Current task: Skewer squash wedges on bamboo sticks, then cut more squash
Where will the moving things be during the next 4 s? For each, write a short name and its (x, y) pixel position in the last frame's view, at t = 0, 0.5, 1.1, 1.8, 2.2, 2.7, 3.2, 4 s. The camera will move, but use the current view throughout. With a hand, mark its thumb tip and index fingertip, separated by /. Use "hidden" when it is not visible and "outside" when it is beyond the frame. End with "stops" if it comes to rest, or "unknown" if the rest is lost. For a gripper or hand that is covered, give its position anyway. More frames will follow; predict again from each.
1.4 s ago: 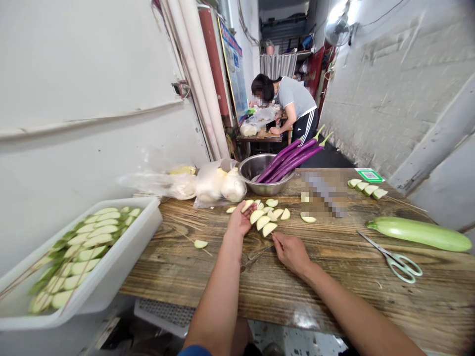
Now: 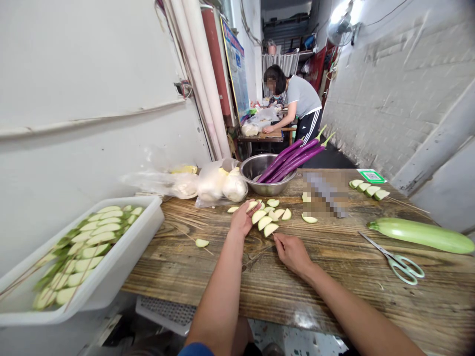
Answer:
bamboo skewer loaded with squash wedges: (264, 222) (264, 223) (266, 224) (267, 223) (268, 224) (277, 208) (278, 209) (274, 212)
pale squash wedge: (252, 205) (253, 206) (257, 208) (261, 209) (261, 209) (272, 195) (274, 195) (266, 199)
left hand: (251, 202)/(253, 200) (251, 203)/(250, 204) (255, 204)/(253, 205) (262, 205)/(258, 206) (261, 205)/(259, 205) (281, 211)/(283, 212) (284, 214)/(285, 215) (274, 206)/(275, 207)
right hand: (276, 239)/(276, 247) (276, 240)/(275, 247) (276, 241)/(274, 249) (276, 241)/(276, 251) (277, 241)/(275, 250) (285, 229)/(279, 234) (285, 230)/(278, 234) (280, 233)/(274, 237)

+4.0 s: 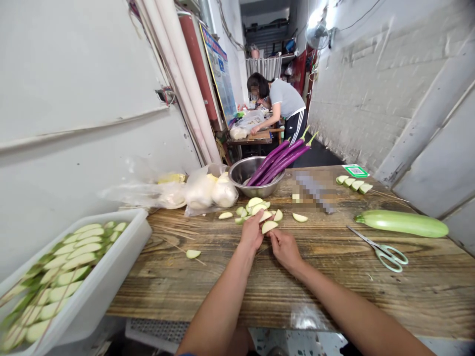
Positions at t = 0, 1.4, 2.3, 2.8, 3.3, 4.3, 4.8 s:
bamboo skewer loaded with squash wedges: (264, 215) (262, 223) (260, 226) (262, 225) (263, 221) (60, 258) (71, 255)
pale squash wedge: (255, 202) (251, 207) (249, 210) (252, 210) (254, 206) (65, 235) hidden
left hand: (264, 209)/(266, 209) (258, 207)/(259, 208) (246, 206)/(249, 205) (251, 207)/(254, 207) (251, 204)/(258, 207) (67, 220)/(70, 220) unknown

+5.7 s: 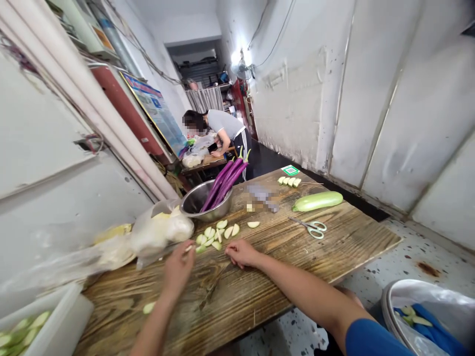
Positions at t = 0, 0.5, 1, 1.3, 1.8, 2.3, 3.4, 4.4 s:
single bamboo stick: hidden hidden hidden hidden hidden (182, 246) (284, 220) (280, 220)
bunch of bamboo sticks: hidden hidden hidden (128, 277) (124, 280) (169, 248) (287, 222) (294, 227)
half-moon squash wedge: (250, 208) (250, 208) (250, 208) (250, 208) (250, 208) (250, 208) (250, 208) (238, 212)
left hand: (196, 248)/(196, 242) (226, 244)/(226, 235) (121, 302)/(129, 289) (137, 290)/(141, 289) (141, 282)/(142, 287) (157, 258)/(162, 250) (245, 226)/(245, 223) (238, 212)/(239, 210)
right hand: (227, 252)/(227, 258) (226, 247)/(229, 255) (225, 248)/(225, 253) (226, 248)/(225, 252) (225, 248)/(225, 253) (219, 252)/(216, 242) (298, 231)/(298, 231) (292, 226)/(288, 222)

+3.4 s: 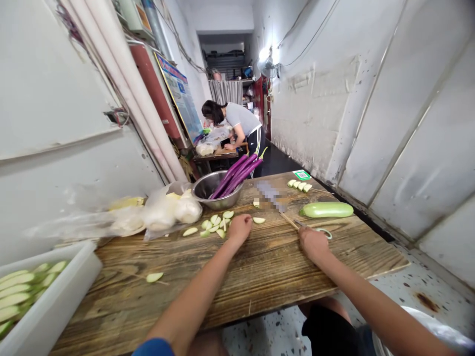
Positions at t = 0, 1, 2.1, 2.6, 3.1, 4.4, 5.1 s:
single bamboo stick: (290, 222) (287, 221) (243, 256) (246, 258) stops
bunch of bamboo sticks: (294, 224) (301, 229) (298, 240) stops
half-moon squash wedge: (257, 204) (247, 206) (214, 222) (214, 222) (216, 223) stops
left hand: (251, 220)/(252, 218) (246, 205)/(248, 204) (212, 219)/(216, 217) (213, 218)/(216, 217) (215, 218)/(218, 217) stops
right hand: (303, 235)/(302, 235) (299, 229)/(294, 224) (227, 244)/(225, 242) stops

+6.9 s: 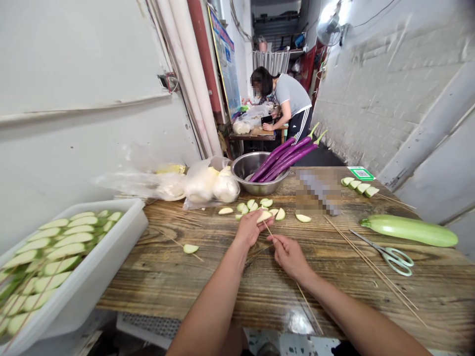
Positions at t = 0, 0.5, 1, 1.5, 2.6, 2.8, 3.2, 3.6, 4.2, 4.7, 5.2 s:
single bamboo stick: (291, 272) (288, 272) (286, 270) (285, 270) (286, 269) (286, 269) (286, 267) (283, 261) (285, 260) (285, 250) (304, 232)
half-moon squash wedge: (265, 217) (266, 217) (266, 216) (267, 218) (268, 219) (268, 220) (273, 222) (263, 215) (275, 224) (278, 223) (310, 210)
left hand: (263, 209)/(267, 210) (265, 211)/(269, 213) (266, 212)/(268, 212) (267, 212)/(269, 213) (268, 214)/(271, 214) (268, 214)/(271, 214) (272, 216)/(276, 217) (255, 205)/(267, 209) (273, 215)/(277, 217) (278, 216)/(283, 218) (267, 214)/(270, 209)
right hand: (272, 239)/(265, 240) (272, 238)/(265, 239) (272, 236)/(264, 239) (271, 235)/(265, 238) (272, 235)/(268, 241) (271, 234)/(268, 241) (272, 232)/(269, 240) (270, 234)/(267, 239) (273, 233)/(271, 241) (275, 230)/(271, 239) (305, 213)/(300, 215)

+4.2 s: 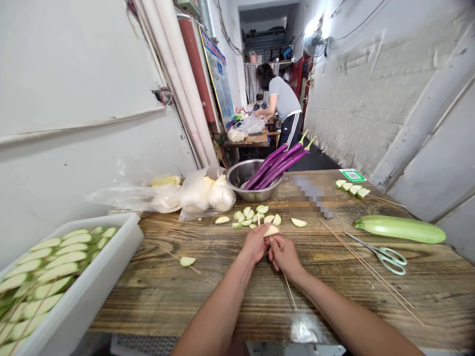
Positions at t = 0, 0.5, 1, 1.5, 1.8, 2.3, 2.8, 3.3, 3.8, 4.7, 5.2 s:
single bamboo stick: (282, 266) (282, 256) (300, 237) (297, 237) (290, 234) (277, 253) (276, 257) stops
half-moon squash wedge: (271, 230) (274, 230) (304, 214) (300, 214) (289, 215) (266, 236) (265, 239) stops
left hand: (269, 222)/(273, 223) (273, 222)/(278, 224) (263, 221)/(266, 215) (269, 222)/(270, 219) (268, 219)/(270, 214) (245, 210)/(247, 209) (243, 210)/(243, 210) (243, 210)/(242, 210) (244, 210)/(243, 210) (246, 211)/(245, 210) (249, 211)/(248, 212)
right hand: (269, 239)/(267, 247) (271, 236)/(268, 246) (299, 217)/(294, 220) (296, 219)/(290, 221) (288, 222)/(282, 227) (268, 244)/(265, 250) (267, 246)/(264, 253) stops

